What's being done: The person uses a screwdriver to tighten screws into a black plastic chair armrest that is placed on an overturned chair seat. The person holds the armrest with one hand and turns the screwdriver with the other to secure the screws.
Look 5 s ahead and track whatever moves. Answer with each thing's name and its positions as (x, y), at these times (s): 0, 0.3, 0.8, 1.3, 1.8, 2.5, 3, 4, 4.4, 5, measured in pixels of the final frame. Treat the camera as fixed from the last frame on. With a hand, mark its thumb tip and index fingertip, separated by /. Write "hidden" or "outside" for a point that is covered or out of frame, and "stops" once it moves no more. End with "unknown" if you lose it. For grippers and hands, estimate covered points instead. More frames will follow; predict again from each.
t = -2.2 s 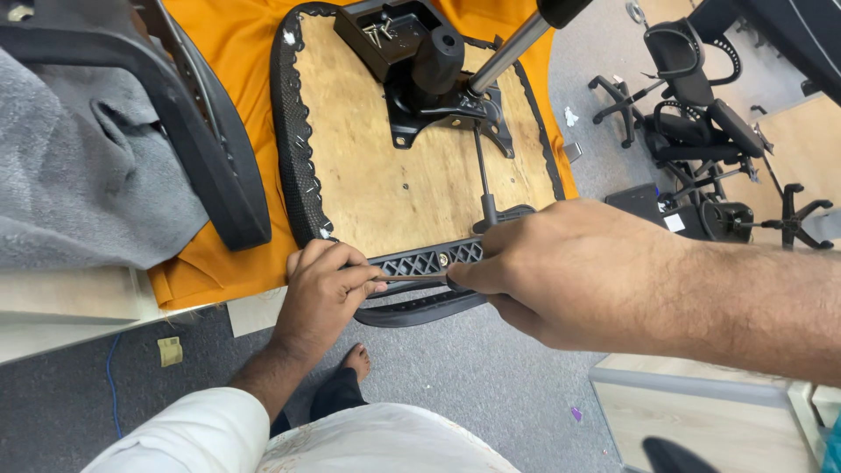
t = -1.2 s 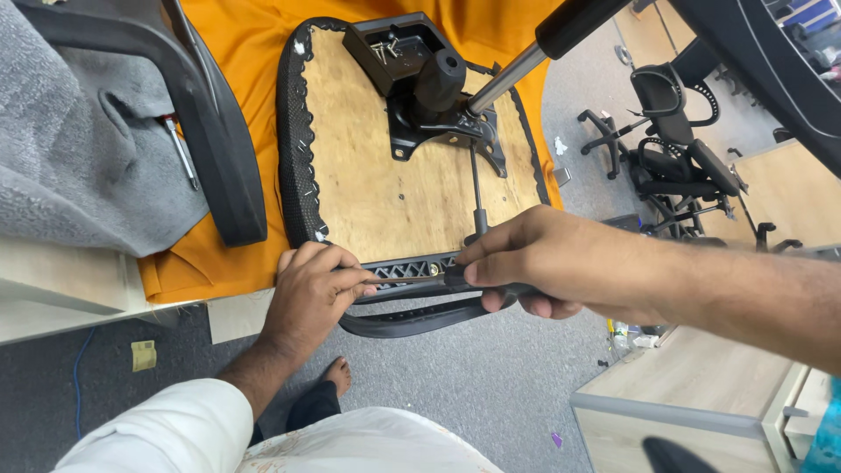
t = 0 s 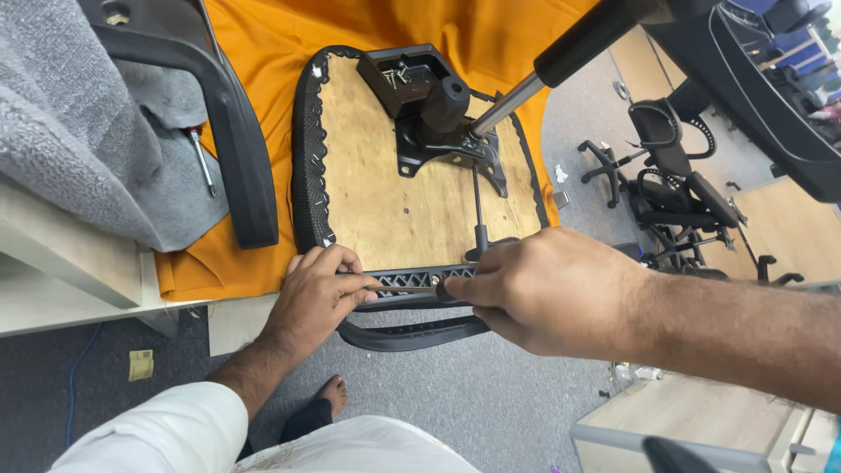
black-handled screwdriver: (447, 289) (462, 281) (452, 291) (455, 284) (463, 282) (460, 284) (460, 290) (448, 279) (467, 285) (462, 335)
left hand: (373, 298)/(376, 289) (372, 299)/(377, 288) (373, 304)/(378, 288) (373, 297)/(379, 284) (373, 300)/(379, 283) (367, 300)/(375, 285) (369, 301)/(376, 286) (365, 296)/(374, 276) stops
right hand: (496, 314)/(460, 287) (472, 301)/(463, 277) (499, 319)/(460, 294) (513, 293)/(455, 280) (486, 306)/(468, 275) (501, 314)/(479, 277) (480, 316)/(458, 285) (490, 294)/(440, 269) (495, 303)/(487, 284) (481, 347)/(476, 330)

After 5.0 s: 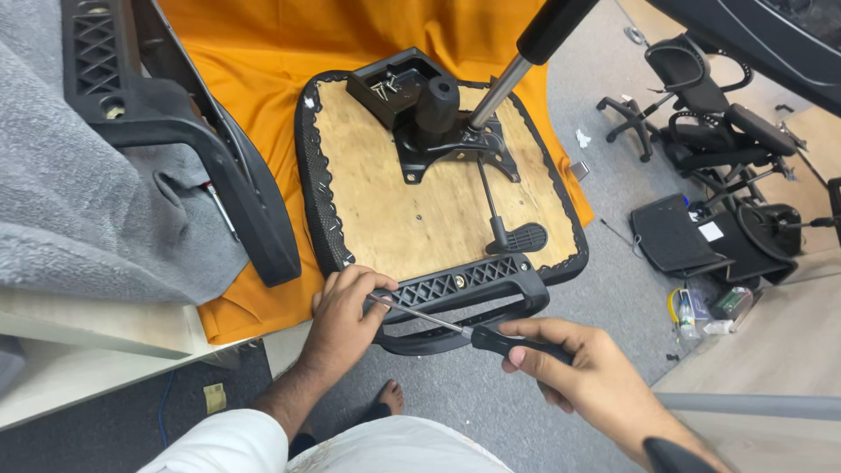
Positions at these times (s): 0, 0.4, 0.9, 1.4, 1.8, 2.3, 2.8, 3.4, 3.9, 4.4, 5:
black-handled screwdriver: (486, 339) (488, 331) (500, 260) (477, 271) (485, 268) (470, 262) (452, 279) (462, 288) (460, 268) (463, 286) (456, 277)
left hand: (388, 304)/(391, 289) (394, 299)/(370, 299) (362, 316)/(349, 290) (383, 311)/(379, 291) (388, 304)/(382, 295) (364, 301)/(376, 289) (363, 302)/(374, 292) (376, 305)/(378, 292) (373, 305)/(373, 292) (370, 309)/(371, 294) (366, 308)/(366, 293)
right hand: (505, 349)/(500, 332) (545, 339)/(527, 311) (534, 247)/(576, 202) (508, 256)/(541, 214) (513, 262)/(550, 192) (498, 248)/(529, 212) (484, 263)/(501, 235) (457, 305)/(454, 233) (436, 279)/(461, 234) (471, 303)/(460, 264) (471, 288)/(449, 251)

